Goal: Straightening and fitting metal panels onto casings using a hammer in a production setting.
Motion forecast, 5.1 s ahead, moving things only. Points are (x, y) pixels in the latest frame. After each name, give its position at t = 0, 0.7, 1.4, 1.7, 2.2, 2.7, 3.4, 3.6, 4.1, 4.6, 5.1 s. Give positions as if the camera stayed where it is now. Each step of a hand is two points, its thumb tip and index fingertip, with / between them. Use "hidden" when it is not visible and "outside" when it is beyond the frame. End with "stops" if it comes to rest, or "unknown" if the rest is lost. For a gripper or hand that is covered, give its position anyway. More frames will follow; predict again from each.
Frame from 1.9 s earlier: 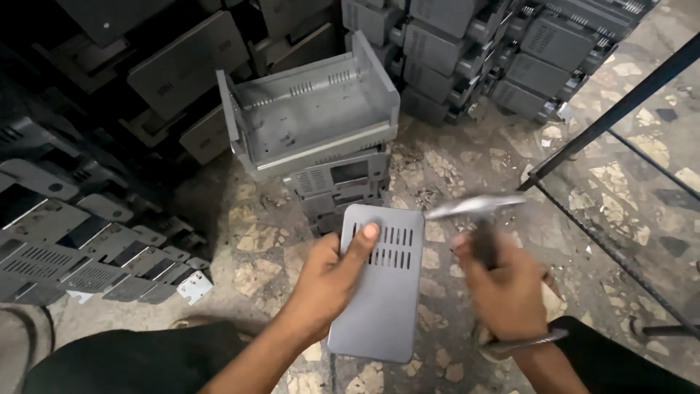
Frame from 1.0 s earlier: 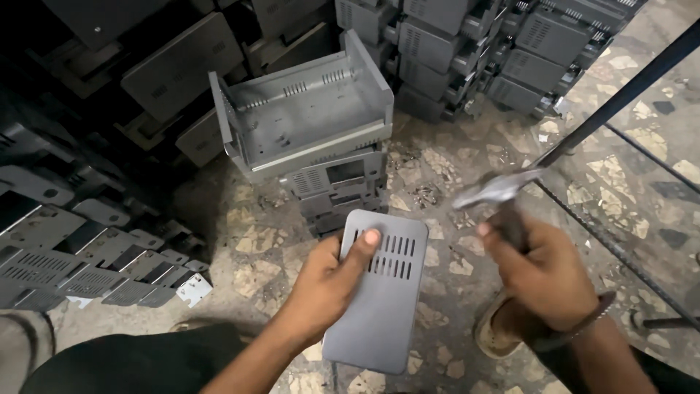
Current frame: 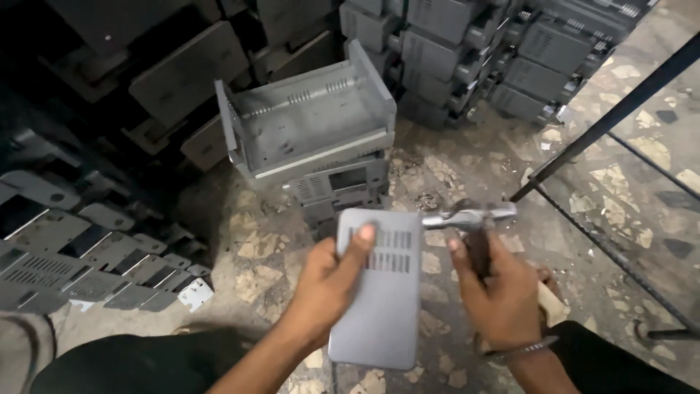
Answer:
steel hammer with dark handle: (477, 243) (534, 214) (472, 244) (461, 280) (443, 267) (508, 251) (463, 266) (538, 271) (448, 296) (510, 322) (459, 287)
grey vented metal casing: (376, 288) (376, 286) (352, 252) (337, 248) (337, 245) (334, 244) stops
left hand: (370, 229)/(382, 259) (368, 233)/(385, 257) (322, 206)/(342, 224) (283, 209)/(310, 218) (282, 210)/(299, 223) (281, 206)/(311, 217) (280, 198)/(312, 207) (287, 194)/(315, 211) (286, 197)/(309, 214) (286, 198)/(319, 208) (286, 194)/(319, 204)
right hand: (453, 247)/(468, 251) (499, 210)/(497, 225) (445, 249)/(446, 258) (436, 281)/(437, 275) (426, 274)/(437, 271) (473, 259)/(474, 265) (443, 283)/(442, 290) (500, 258)/(491, 255) (440, 291)/(448, 266) (443, 288)/(454, 266) (444, 285)/(460, 270)

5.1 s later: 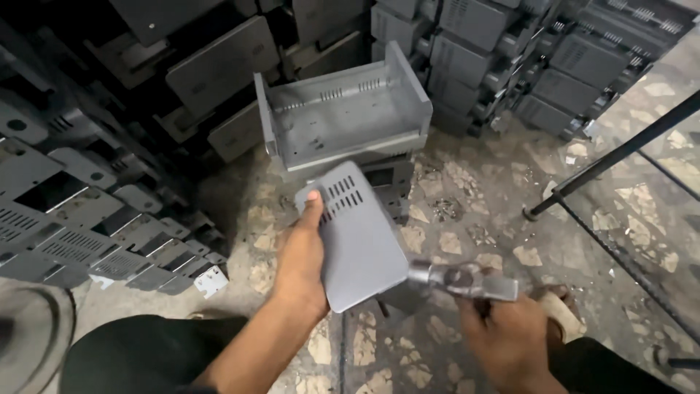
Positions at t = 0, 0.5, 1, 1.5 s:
steel hammer with dark handle: (476, 295) (484, 284) (541, 269) (505, 305)
left hand: (314, 190)/(343, 202) (305, 190)/(320, 215) stops
right hand: (461, 292)/(478, 279) (459, 287)/(461, 281) (504, 265)/(498, 270) (478, 298)/(486, 277)

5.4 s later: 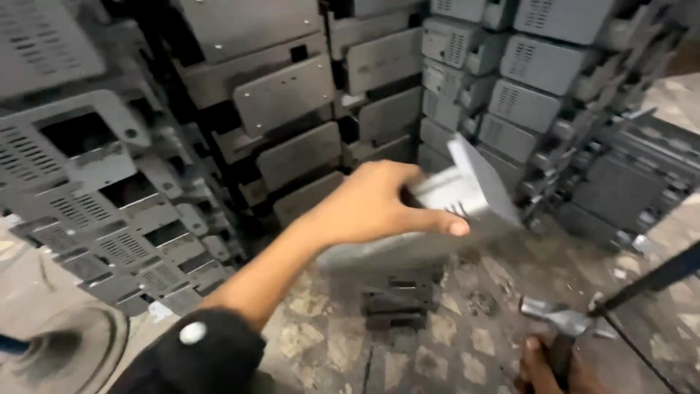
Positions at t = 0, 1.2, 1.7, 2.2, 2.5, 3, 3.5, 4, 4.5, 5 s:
steel hammer with dark handle: hidden (608, 366) (552, 354) (628, 380) (594, 367) (550, 353) (575, 364) (555, 375) outside outside
grey vented metal casing: (427, 217) (438, 378) (441, 368) (444, 367) (443, 366) (448, 370) (441, 363) (419, 324) (409, 321) (407, 316)
left hand: (455, 231)/(424, 209) (446, 344)/(456, 358) (436, 322)/(446, 331) (433, 319)/(443, 329) (430, 316)/(442, 326) (439, 325)/(449, 325) (430, 316)/(441, 323) (387, 277)/(399, 291) (375, 272)/(391, 284) (371, 270)/(389, 279)

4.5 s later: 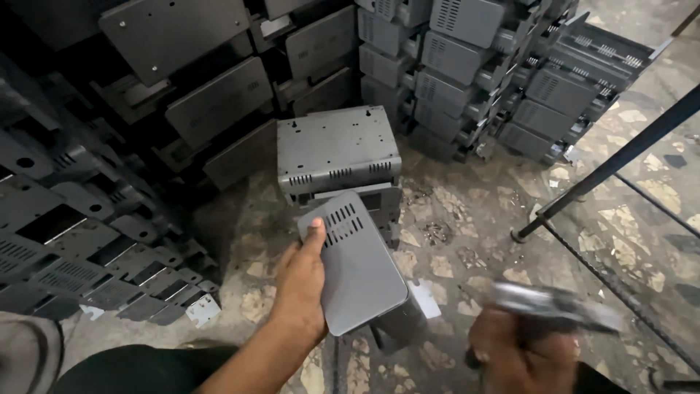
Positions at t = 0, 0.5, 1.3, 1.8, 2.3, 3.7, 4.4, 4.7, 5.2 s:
steel hammer with dark handle: (538, 323) (467, 335) (470, 297) (549, 291) (473, 308) (458, 329) (476, 309) (470, 316) (521, 306)
grey vented metal casing: (358, 268) (355, 265) (353, 258) (354, 256) (358, 258) (358, 253) (355, 252) (352, 254) (360, 249)
left hand: (317, 220)/(338, 229) (312, 218)/(336, 224) (312, 213)/(333, 223) (315, 213)/(337, 220) (316, 210)/(338, 216) (317, 209)/(337, 219) (313, 206)/(337, 213) (311, 208)/(339, 218) (315, 206)/(341, 211)
right hand: (475, 316)/(477, 304) (462, 329)/(466, 300) (456, 303)/(462, 294) (481, 287)/(479, 288) (466, 306)/(471, 303) (462, 324)/(474, 290) (455, 311)/(461, 295) (459, 315)/(465, 303) (474, 294)/(473, 302)

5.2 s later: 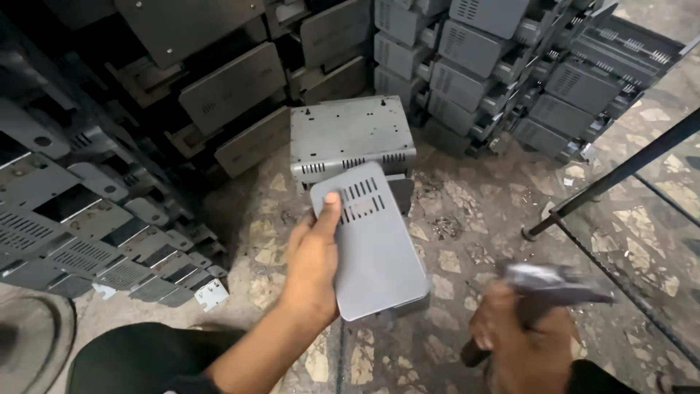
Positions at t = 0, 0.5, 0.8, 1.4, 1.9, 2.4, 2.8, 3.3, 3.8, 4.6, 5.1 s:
steel hammer with dark handle: (536, 306) (491, 307) (538, 291) (534, 295) (464, 330) (550, 345) (551, 347) (495, 340) (458, 335) (603, 322) (503, 298)
grey vented metal casing: (372, 242) (365, 243) (376, 245) (384, 255) (355, 348) (545, 236) (524, 254) (485, 266) (374, 243) (378, 243) (381, 246)
left hand: (328, 197)/(353, 203) (326, 196)/(346, 205) (335, 198)/(352, 204) (360, 207)/(376, 221) (411, 310)/(387, 295) (365, 243)/(379, 265) (401, 259)/(416, 267) (403, 257)/(435, 248) (344, 202)/(366, 207) stops
right hand: (488, 292)/(485, 300) (462, 305)/(460, 315) (506, 280)/(497, 292) (500, 287)/(490, 287) (448, 344)/(440, 334) (603, 266)/(569, 247) (580, 286)/(553, 263) unknown

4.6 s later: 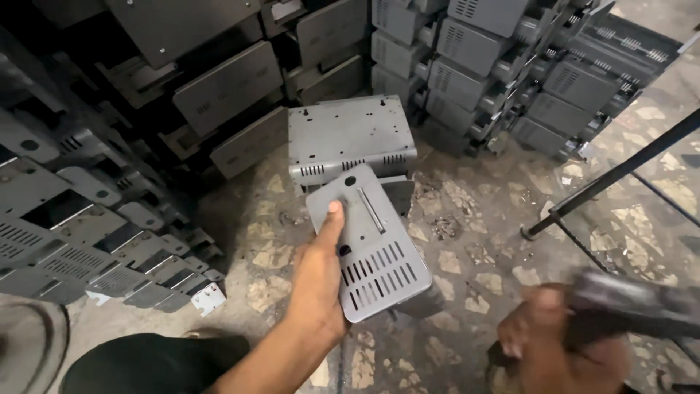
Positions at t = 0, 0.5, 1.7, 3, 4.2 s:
steel hammer with dark handle: (596, 323) (497, 299) (503, 335) (490, 315) (525, 363)
left hand: (335, 204)/(360, 211) (339, 206)/(362, 209) (342, 201)/(364, 208) (334, 200)/(345, 216) (342, 206)/(360, 225)
right hand: (521, 297)/(524, 292) (485, 304)/(485, 299) (478, 330)/(487, 314) (474, 318)/(478, 306) (507, 313)/(510, 318)

